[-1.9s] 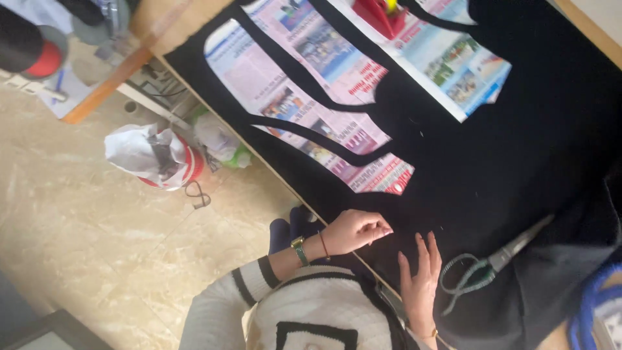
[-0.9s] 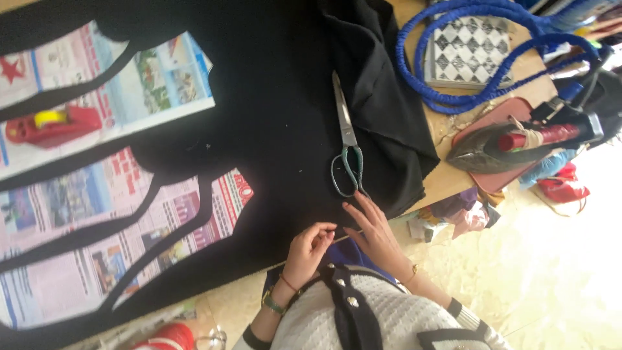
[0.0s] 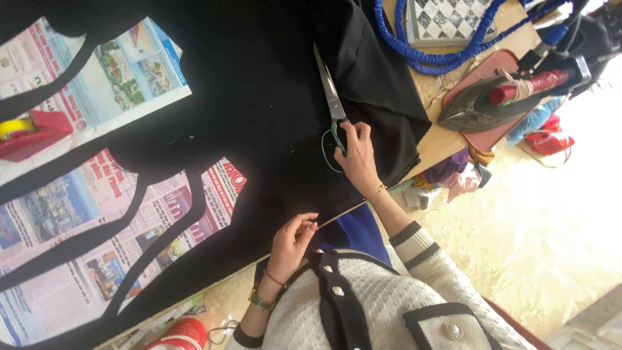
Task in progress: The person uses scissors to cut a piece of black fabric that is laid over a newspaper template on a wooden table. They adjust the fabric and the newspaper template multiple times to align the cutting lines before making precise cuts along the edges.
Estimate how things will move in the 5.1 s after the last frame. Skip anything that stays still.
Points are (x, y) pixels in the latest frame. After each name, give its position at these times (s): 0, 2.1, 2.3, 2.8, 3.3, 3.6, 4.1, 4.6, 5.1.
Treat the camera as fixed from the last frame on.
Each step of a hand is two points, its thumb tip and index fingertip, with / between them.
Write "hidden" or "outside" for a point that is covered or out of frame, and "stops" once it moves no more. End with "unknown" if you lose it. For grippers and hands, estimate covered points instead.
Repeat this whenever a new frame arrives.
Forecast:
green-handled tailor's scissors: (337, 113) hidden hidden hidden hidden (348, 99) stops
metal French curve ruler: hidden (173, 136) (159, 283) (138, 347) (103, 298) (69, 259) (53, 218) stops
left hand: (315, 223)/(318, 215) outside/(222, 341) outside outside outside/(62, 331) outside/(12, 291) (2, 271)/outside (10, 267)/outside (20, 263)/outside
right hand: (340, 150)/(344, 125) (200, 127)/(184, 124) (144, 276)/(132, 274) (126, 314)/(115, 298) (121, 310)/(80, 277) (97, 268)/(55, 236) (75, 226)/(43, 198) (87, 220)/(67, 193) (101, 224)/(97, 200)

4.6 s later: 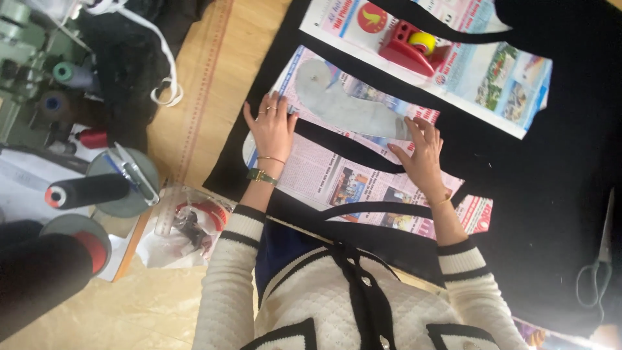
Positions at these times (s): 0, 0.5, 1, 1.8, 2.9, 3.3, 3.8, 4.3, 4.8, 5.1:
green-handled tailor's scissors: (605, 255) (605, 255) (605, 255) (605, 255) (606, 253) (603, 259) (494, 217) (494, 205) (478, 204) (473, 204)
left hand: (299, 112)/(286, 98) (308, 118)/(300, 92) (311, 121)/(304, 93) (348, 134)/(346, 107) (421, 154)/(427, 143) (416, 155)/(425, 143) (436, 154)/(432, 140) (436, 152)/(431, 139) (435, 151)/(431, 144) (436, 151)/(432, 144)
right hand: (389, 146)/(404, 119) (390, 157)/(404, 139) (384, 158)/(397, 140) (385, 201)/(400, 183) (593, 288)/outside (581, 282)/(595, 270) (540, 230)/(489, 226) (537, 213)/(487, 223) (506, 220)/(477, 208) (501, 223)/(474, 210)

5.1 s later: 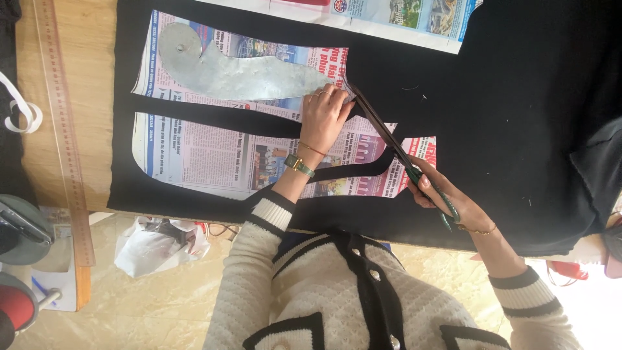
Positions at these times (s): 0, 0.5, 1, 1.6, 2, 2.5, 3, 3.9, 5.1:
green-handled tailor's scissors: (401, 156) (398, 153) (394, 152) (384, 150) (381, 149) (369, 144) (366, 140) (357, 135) (617, 162)
left hand: (353, 103)/(346, 96) (354, 102)/(346, 97) (353, 102)/(346, 97) (352, 101)/(345, 96) (351, 101)/(345, 96) (351, 99)/(345, 95) (351, 99)/(345, 95) (349, 99)/(344, 96) (371, 159)/(373, 148)
right hand: (423, 176)/(404, 163) (416, 176)/(401, 163) (412, 176)/(396, 165) (406, 179)/(393, 166) (403, 180)/(392, 169) (399, 180)/(387, 169) (395, 181)/(388, 171) (394, 183)/(385, 171) (533, 172)/(578, 164)

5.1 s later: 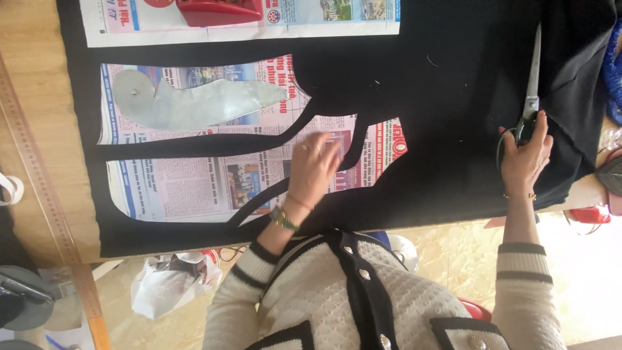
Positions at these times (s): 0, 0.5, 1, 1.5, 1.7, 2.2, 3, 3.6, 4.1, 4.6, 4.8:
green-handled tailor's scissors: (531, 107) (529, 106) (456, 193) stops
left hand: (340, 155)/(338, 144) (349, 216)/(351, 205) (282, 253)/(283, 243) (164, 236)/(137, 220) (164, 233)/(132, 217) (162, 236)/(138, 217) (159, 238)/(137, 218) stops
right hand: (504, 130)/(544, 112) (510, 127)/(541, 108) (397, 183)/(418, 166) (314, 217)/(327, 204) (286, 222)/(290, 205) (255, 221)/(262, 194) (263, 229)/(271, 203) (269, 234)/(278, 210) (271, 234)/(278, 211) (294, 224)/(305, 203) (295, 224)/(306, 203)

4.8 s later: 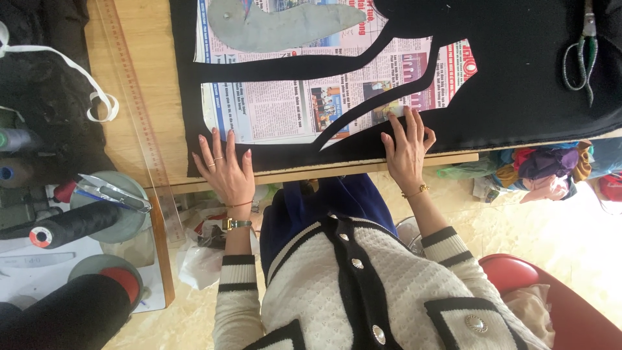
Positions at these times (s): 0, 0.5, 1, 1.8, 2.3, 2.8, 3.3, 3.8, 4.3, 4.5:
large black fabric sheet: (431, 18) (431, 18) (431, 18) (429, 6) (430, 6) (434, 14) stops
left hand: (250, 150)/(232, 131) (251, 151)/(233, 131) (236, 147)/(215, 131) (204, 142)/(191, 145) (215, 141)/(210, 142) (201, 140)/(179, 131) (266, 139)/(254, 122) stops
right hand: (381, 134)/(390, 115) (381, 135)/(390, 115) (382, 134)/(391, 114) (380, 135)/(390, 114) (380, 137)/(388, 114) (379, 135)/(388, 113) (379, 133)/(391, 113) (381, 133)/(393, 113) (392, 128)/(404, 108) (393, 128)/(404, 109)

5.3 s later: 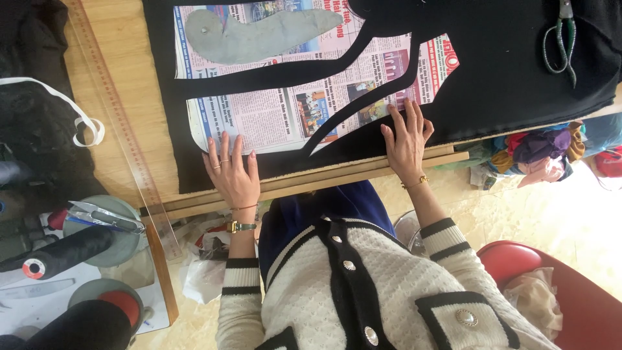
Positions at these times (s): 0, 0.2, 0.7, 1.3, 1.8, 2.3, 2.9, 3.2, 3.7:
left hand: (253, 153)/(240, 138) (253, 152)/(240, 137) (253, 153)/(240, 138) (254, 153)/(241, 138) (252, 155)/(240, 139) (399, 152)/(399, 130) (481, 157)/(510, 117) (439, 171)/(447, 131) (442, 146)/(442, 120)
right hand: (381, 126)/(390, 107) (381, 126)/(390, 108) (382, 126)/(391, 106) (382, 126)/(392, 107) (387, 129)/(396, 108) (459, 144)/(472, 124) (590, 131)/(603, 116) (571, 111)/(580, 93) (530, 100)/(537, 78)

